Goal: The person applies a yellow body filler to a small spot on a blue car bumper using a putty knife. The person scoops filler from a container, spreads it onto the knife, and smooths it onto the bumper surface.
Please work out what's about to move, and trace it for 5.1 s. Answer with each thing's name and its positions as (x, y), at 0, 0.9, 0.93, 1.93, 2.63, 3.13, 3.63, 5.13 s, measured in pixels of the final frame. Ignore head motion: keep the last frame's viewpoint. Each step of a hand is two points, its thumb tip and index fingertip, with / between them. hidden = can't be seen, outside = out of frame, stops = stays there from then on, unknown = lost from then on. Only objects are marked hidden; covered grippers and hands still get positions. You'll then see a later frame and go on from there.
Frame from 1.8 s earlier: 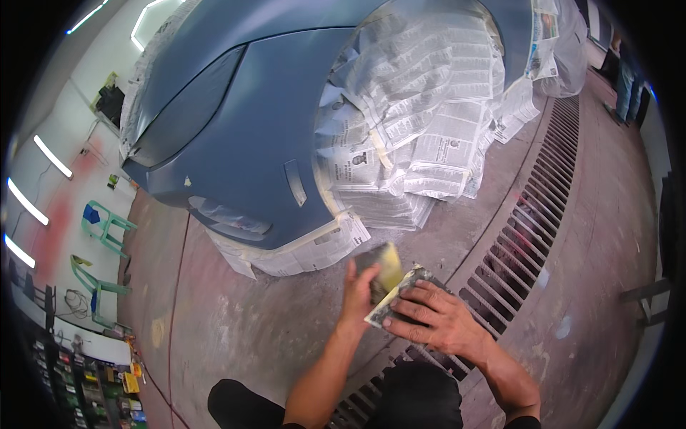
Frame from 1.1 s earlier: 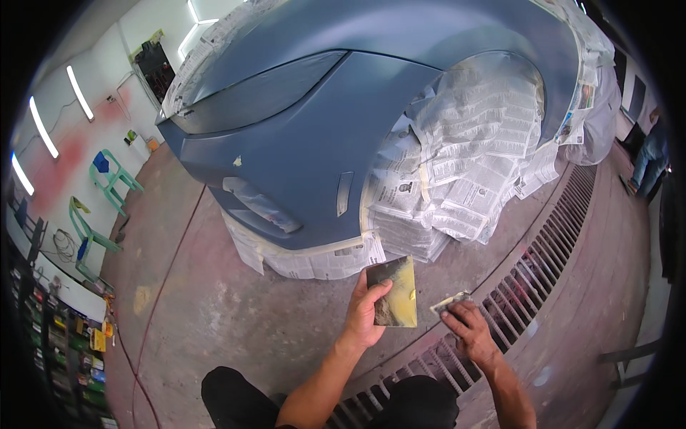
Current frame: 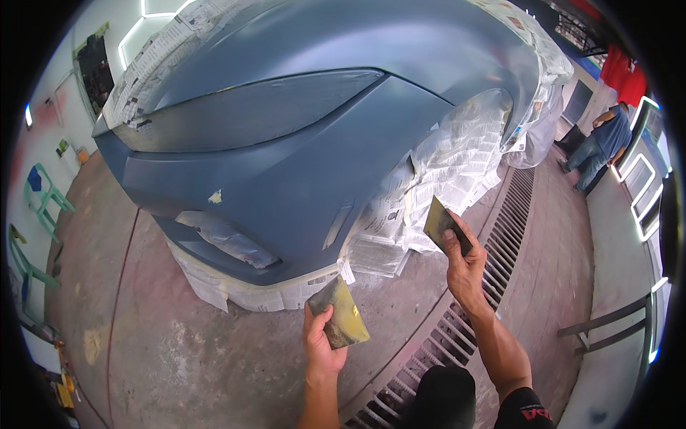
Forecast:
metal putty spreader with yellow filler stains: (339, 313) (385, 328) (384, 331) (371, 346) (374, 337) (365, 391) (306, 407) (642, 346)
dark metal putty spreader with yellow edge: (446, 227) (500, 190) (501, 191) (471, 178) (481, 260) (472, 314) (488, 311) hidden
left hand: (327, 307)/(323, 287) (389, 312)/(386, 298) (387, 315)/(384, 301) (373, 340)/(379, 329) (374, 327)/(375, 320) (364, 376)/(356, 368) (306, 380)/(305, 363) unknown
right hand: (447, 233)/(444, 215) (507, 186)/(503, 179) (505, 188)/(502, 181) (489, 212)/(477, 174) (483, 261)/(486, 254) (477, 314)/(476, 309) (498, 309)/(493, 304) unknown

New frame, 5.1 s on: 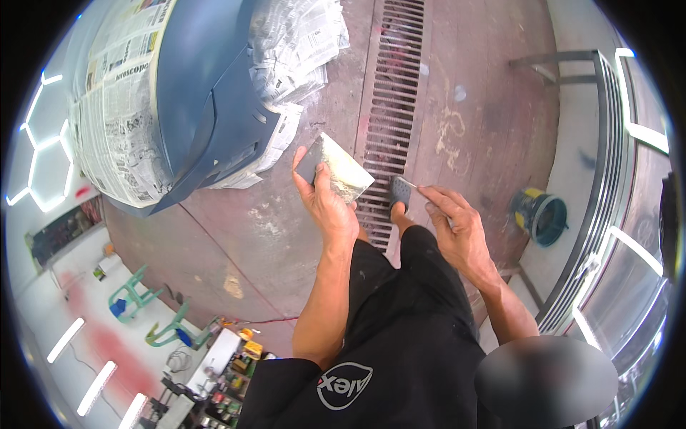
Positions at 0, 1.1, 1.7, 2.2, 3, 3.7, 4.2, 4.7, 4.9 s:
metal putty spreader with yellow filler stains: (334, 168) (338, 331) (377, 391) (394, 422) outside outside outside outside outside
dark metal putty spreader with yellow edge: (414, 188) (297, 308) (370, 380) outside outside outside (384, 428) outside outside
left hand: (325, 164)/(306, 146) (322, 334)/(317, 305) (364, 392)/(358, 380) (385, 425)/(373, 415) outside outside outside outside outside
right hand: (428, 212)/(419, 191) (314, 317)/(303, 304) (346, 386)/(350, 371) outside outside outside outside/(319, 428) outside outside

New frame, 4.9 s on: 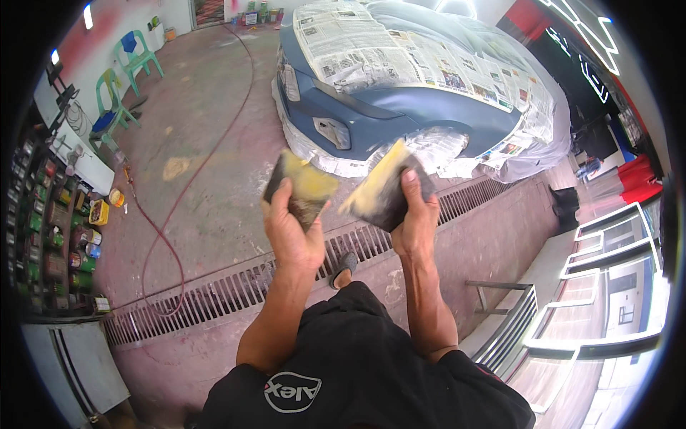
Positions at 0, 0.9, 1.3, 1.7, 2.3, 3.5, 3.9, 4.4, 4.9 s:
metal putty spreader with yellow filler stains: (301, 189) (333, 213) (353, 212) (363, 236) (393, 282) (352, 317) (267, 310) (212, 300) (174, 223)
dark metal putty spreader with yellow edge: (386, 188) (392, 245) (362, 260) (374, 235) (423, 243) (389, 253) (304, 306) (238, 270) (201, 173)
left hand: (284, 179)/(288, 173) (324, 209)/(306, 194) (340, 206)/(345, 189) (360, 226)/(363, 214) (388, 267)/(389, 261) (355, 287)/(360, 305) (262, 281)/(274, 297) (194, 274)/(212, 289) (164, 212)/(173, 208)
right hand: (408, 171)/(404, 158) (391, 234)/(382, 224) (364, 272)/(362, 249) (378, 246)/(377, 232) (427, 221)/(418, 231) (392, 259)/(389, 255) (296, 271)/(305, 276) (223, 234)/(230, 250) (207, 142)/(190, 169)

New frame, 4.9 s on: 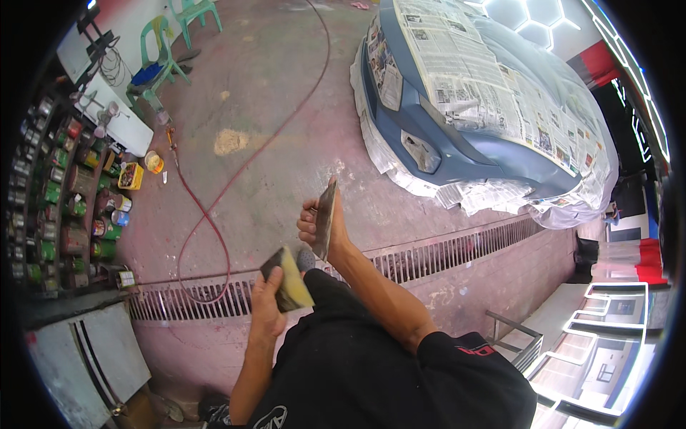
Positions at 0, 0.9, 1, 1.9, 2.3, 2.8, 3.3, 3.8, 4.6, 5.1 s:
metal putty spreader with yellow filler stains: (287, 280) (264, 65) (248, 60) (290, 38) (307, 31) (313, 29) (314, 25) (339, 8) outside outside
dark metal putty spreader with yellow edge: (325, 220) (275, 76) (263, 83) (292, 32) (304, 28) (311, 28) (311, 24) (345, 5) outside outside
left hand: (275, 266)/(281, 256) (256, 55)/(269, 56) (240, 51)/(253, 50) (288, 33)/(290, 37) (303, 26)/(302, 32) (310, 25)/(309, 31) (312, 21)/(311, 27) (335, 4)/(338, 10) outside outside
right hand: (336, 180)/(307, 208) (253, 75)/(271, 70) (248, 79)/(267, 74) (333, 67)/(335, 76) (382, 25)/(393, 23) (381, 28)/(387, 28) (347, 50)/(346, 56) (357, 2)/(345, 7) outside outside

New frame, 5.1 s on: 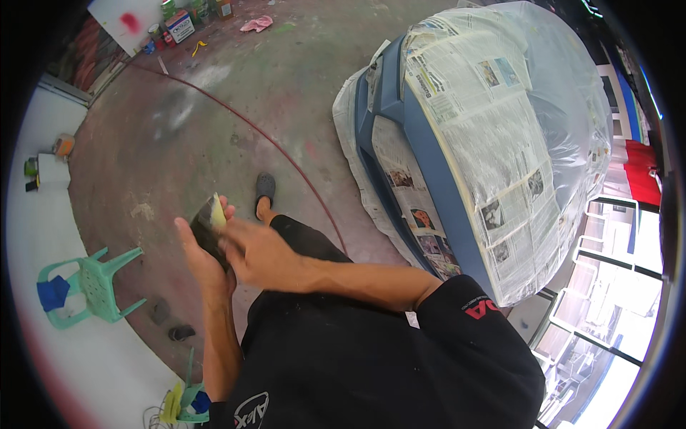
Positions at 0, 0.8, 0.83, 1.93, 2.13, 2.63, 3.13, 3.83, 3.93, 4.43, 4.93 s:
metal putty spreader with yellow filler stains: (207, 230) (233, 134) (236, 136) (286, 155) (280, 166) (285, 167) (294, 163) (274, 149) (267, 145) (263, 139) (258, 253)
dark metal putty spreader with yellow edge: (220, 220) (258, 123) (260, 127) (292, 169) (306, 170) (297, 169) (288, 193) (261, 170) (249, 167) (185, 179) (174, 301)
left hand: (177, 220)/(211, 201) (241, 125)/(246, 129) (243, 128)/(247, 131) (300, 148)/(293, 155) (293, 157)/(287, 161) (302, 159)/(296, 167) (308, 158)/(298, 162) (283, 149)/(278, 146) (273, 145)/(269, 140) (284, 127)/(284, 124) (269, 259)/(278, 258)
right hand: (226, 241)/(219, 224) (258, 122)/(258, 126) (262, 126)/(261, 130) (301, 162)/(301, 168) (321, 170)/(314, 167) (314, 163)/(309, 172) (310, 187)/(303, 188) (285, 158)/(274, 162) (274, 154)/(266, 158) (221, 172)/(220, 172) (194, 328)/(196, 317)

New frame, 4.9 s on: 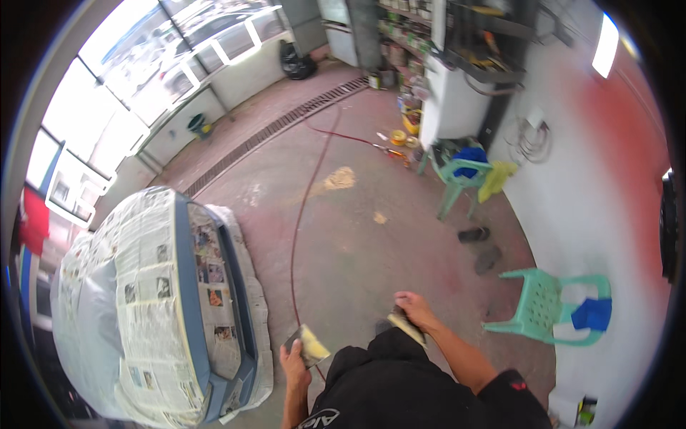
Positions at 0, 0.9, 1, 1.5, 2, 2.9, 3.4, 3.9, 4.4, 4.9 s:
metal putty spreader with yellow filler stains: (308, 346) (309, 177) (309, 163) (324, 134) (335, 117) (368, 141) stops
dark metal putty spreader with yellow edge: (406, 325) (419, 175) (417, 156) (398, 114) (405, 115) (400, 137) (400, 138) (407, 137) (398, 138) (397, 141)
left hand: (299, 342)/(296, 338) (301, 171)/(301, 174) (300, 158)/(299, 160) (316, 131)/(315, 135) (330, 112)/(330, 116) (364, 138)/(364, 143) (365, 139)/(365, 143) stops
right hand: (396, 298)/(395, 302) (421, 165)/(421, 166) (418, 145)/(419, 148) (399, 107)/(399, 108) (402, 109)/(411, 111) (401, 136)/(402, 137) (400, 136)/(402, 138) (406, 136)/(409, 137) (399, 138)/(400, 138) (399, 139)/(399, 140)

